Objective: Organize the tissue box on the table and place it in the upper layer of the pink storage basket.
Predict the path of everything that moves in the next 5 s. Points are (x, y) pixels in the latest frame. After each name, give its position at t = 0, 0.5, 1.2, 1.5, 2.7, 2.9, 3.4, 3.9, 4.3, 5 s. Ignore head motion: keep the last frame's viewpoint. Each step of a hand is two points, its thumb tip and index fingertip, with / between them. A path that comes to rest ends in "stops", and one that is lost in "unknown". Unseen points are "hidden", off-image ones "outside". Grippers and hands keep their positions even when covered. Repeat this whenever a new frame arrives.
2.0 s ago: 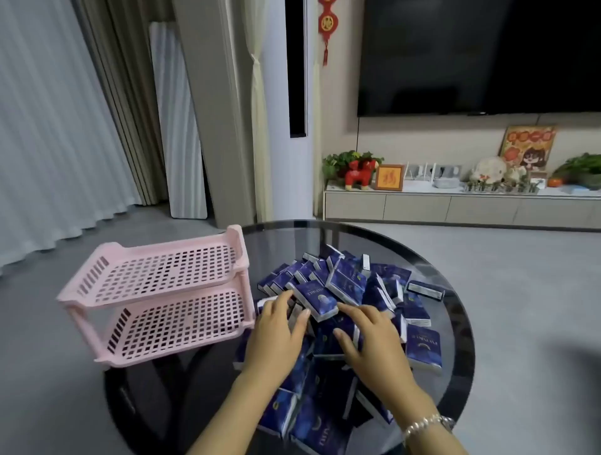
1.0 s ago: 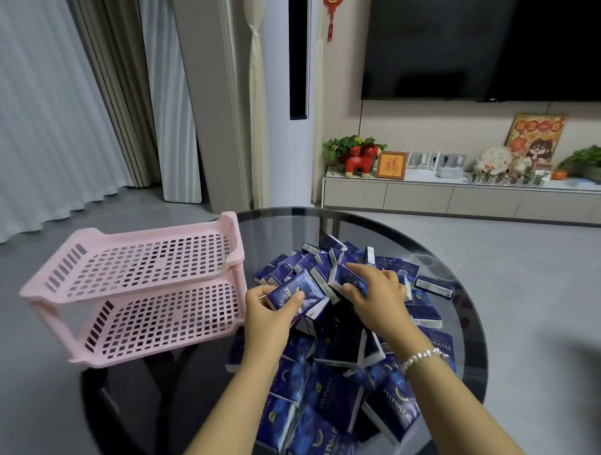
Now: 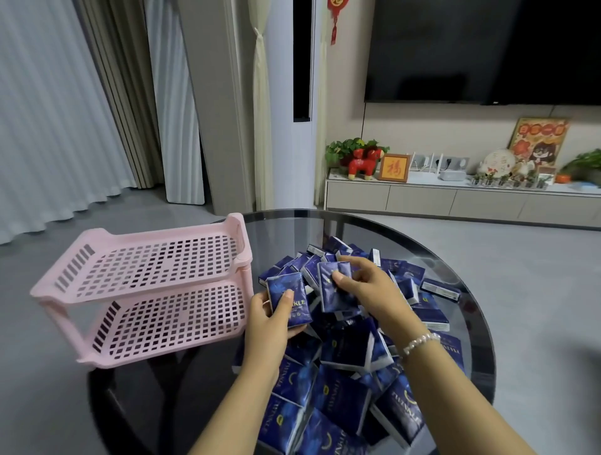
blue tissue pack: (289, 299) (308, 298) (299, 293) (276, 298) (275, 303) (267, 296) (217, 245) (212, 208) stops
blue tissue pack: (336, 285) (347, 284) (307, 284) (282, 291) (283, 298) (279, 289) (227, 244) (216, 215) stops
blue tissue pack: hidden hidden hidden (324, 314) (306, 275) (297, 273) (241, 238) (223, 235) (223, 239) (221, 240)
left hand: (288, 290)/(285, 284) (305, 286)/(303, 281) (304, 282)/(295, 272) (281, 288)/(279, 276) (286, 295)/(283, 285) (285, 289)/(273, 276) (251, 240)/(230, 232) (220, 242)/(205, 211) (220, 247)/(211, 210) (221, 236)/(191, 209)
right hand: (333, 270)/(335, 258) (351, 276)/(351, 258) (341, 278)/(341, 284) (316, 294)/(316, 280) (317, 278)/(306, 273) (305, 277)/(297, 276) (252, 243)/(238, 220) (233, 233)/(228, 215) (240, 245)/(230, 221) (235, 239)/(234, 220)

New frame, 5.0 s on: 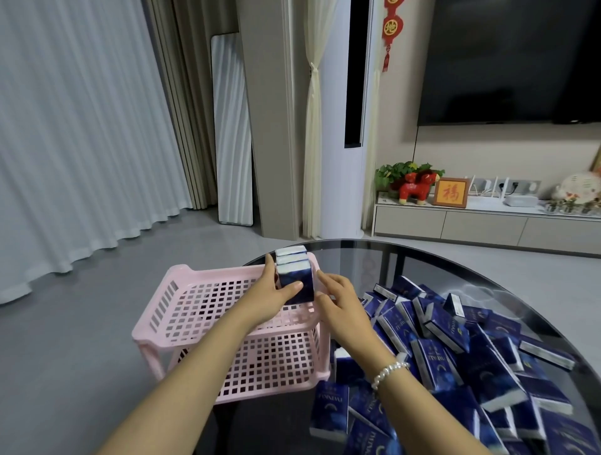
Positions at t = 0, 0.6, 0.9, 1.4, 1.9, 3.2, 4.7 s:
blue tissue pack: (331, 410) (331, 410) (331, 410) (331, 413) (307, 418) (305, 428) outside
left hand: (298, 280)/(267, 249) (297, 297)/(295, 285) (324, 374)/(321, 372) (335, 414)/(316, 411) (303, 421)/(290, 404) (294, 414)/(284, 388) outside/(273, 437)
right hand: (317, 286)/(313, 265) (341, 317)/(333, 301) (355, 382)/(348, 368) (364, 429)/(356, 413) outside/(342, 409) (345, 400)/(347, 406) outside

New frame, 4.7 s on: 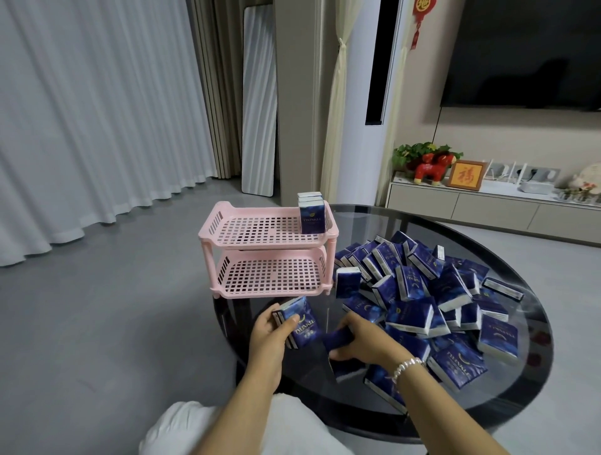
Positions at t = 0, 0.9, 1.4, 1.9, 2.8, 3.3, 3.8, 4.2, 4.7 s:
blue tissue pack: (291, 326) (314, 324) (330, 325) (333, 325) (336, 315) (321, 279) (306, 217) (310, 189) (308, 190)
blue tissue pack: (300, 321) (323, 319) (338, 321) (341, 322) (344, 313) (329, 277) (311, 220) (312, 194) (309, 194)
blue tissue pack: (342, 350) (335, 312) (346, 316) (349, 317) (349, 309) (333, 276) (316, 227) (314, 204) (311, 204)
blue tissue pack: hidden (406, 350) (406, 350) (405, 346) (375, 301) (351, 270) (326, 217) (315, 211) (311, 213)
left hand: (297, 318)/(290, 304) (329, 308)/(317, 296) (345, 312)/(329, 297) (346, 311)/(332, 297) (354, 304)/(343, 285) (346, 276)/(338, 262) (322, 223)/(318, 208) (320, 214)/(310, 194) (311, 215)/(303, 188)
right hand: (331, 354)/(341, 331) (345, 307)/(347, 314) (388, 320)/(390, 317) (399, 344)/(413, 329) (376, 303)/(364, 298) (353, 278)/(341, 269) (328, 223)/(317, 206) (316, 216)/(315, 190) (313, 218)/(317, 190)

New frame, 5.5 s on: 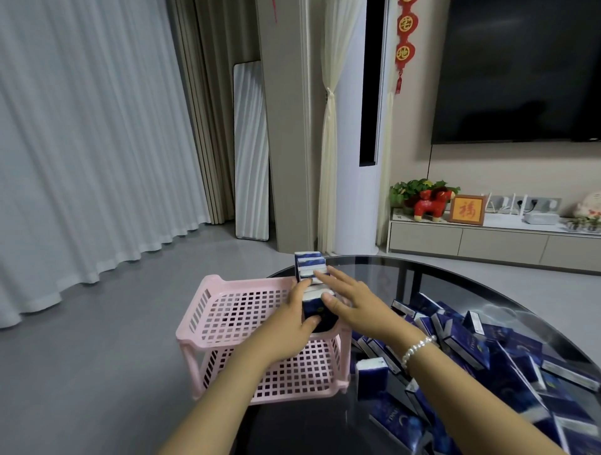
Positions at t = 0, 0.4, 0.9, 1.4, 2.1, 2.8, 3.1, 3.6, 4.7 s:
blue tissue pack: (397, 422) (397, 422) (397, 422) (397, 422) (397, 422) (397, 427) (389, 436) outside (426, 454)
blue tissue pack: outside outside outside outside outside outside outside outside (463, 453)
left hand: (319, 315)/(313, 271) (307, 271)/(302, 254) (310, 271)/(312, 255) (310, 282)/(306, 263) (382, 384)/(387, 374) (392, 414)/(381, 420) (392, 434)/(361, 399) outside (437, 437)/(437, 424)
right hand: (320, 290)/(315, 264) (324, 295)/(321, 272) (322, 297)/(321, 271) (327, 299)/(327, 269) (411, 391)/(400, 376) (417, 428)/(416, 433) (417, 438)/(400, 424) outside (459, 439)/(452, 422)

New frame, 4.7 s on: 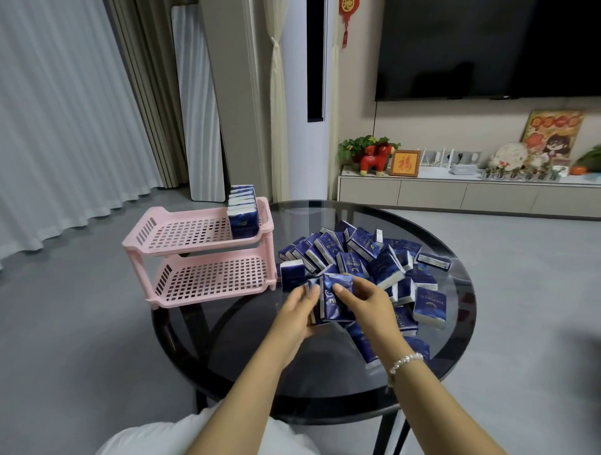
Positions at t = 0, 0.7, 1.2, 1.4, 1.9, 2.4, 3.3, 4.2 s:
blue tissue pack: (315, 302) (330, 316) (335, 326) (330, 326) (327, 323) (302, 317) (293, 321) (271, 317)
blue tissue pack: (337, 296) (342, 311) (347, 323) (341, 322) (336, 319) (312, 315) (303, 319) (280, 322)
blue tissue pack: (416, 351) (416, 351) (415, 368) (417, 363) (363, 325) (323, 314) (316, 321) (282, 331)
blue tissue pack: (364, 345) (364, 345) (364, 345) (364, 345) (364, 345) (364, 345) (356, 332) (300, 339)
left hand: (319, 287)/(324, 284) (340, 313)/(336, 300) (349, 324)/(342, 310) (344, 322)/(336, 307) (346, 323)/(337, 302) (326, 315)/(314, 301) (319, 321)/(304, 307) (293, 360)/(276, 306)
right hand: (332, 285)/(333, 281) (392, 325)/(399, 304) (396, 354)/(412, 336) (398, 342)/(409, 332) (353, 308)/(357, 290) (356, 309)/(360, 302) (353, 323)/(354, 310) (300, 353)/(288, 305)

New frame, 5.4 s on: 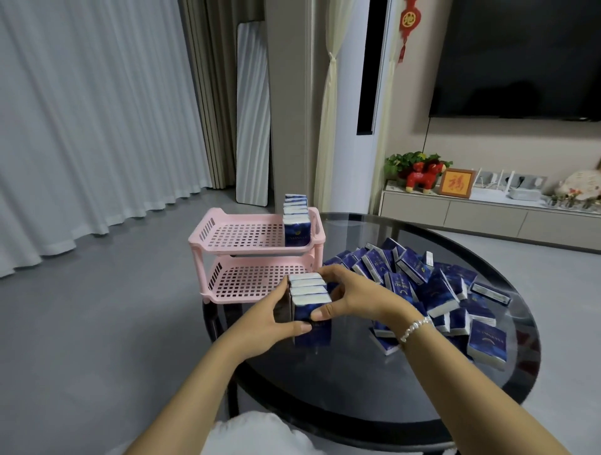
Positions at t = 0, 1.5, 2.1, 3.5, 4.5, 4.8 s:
blue tissue pack: (304, 279) (273, 195) (271, 194) (276, 196) stops
blue tissue pack: (307, 285) (273, 199) stops
blue tissue pack: (309, 293) (274, 206) stops
blue tissue pack: (312, 319) (274, 224) stops
blue tissue pack: hidden hidden hidden (399, 315) (365, 312) (366, 311)
blue tissue pack: hidden hidden hidden (428, 322) (398, 307) (390, 306)
left hand: (313, 328)/(297, 272) (272, 222)/(270, 195) (268, 211)/(260, 192) (384, 321)/(382, 325) (362, 324)/(364, 315) (362, 319)/(366, 309)
right hand: (313, 315)/(311, 276) (264, 207)/(266, 190) (270, 203)/(270, 191) (415, 319)/(425, 305) (401, 321)/(403, 311) (396, 317)/(396, 307)

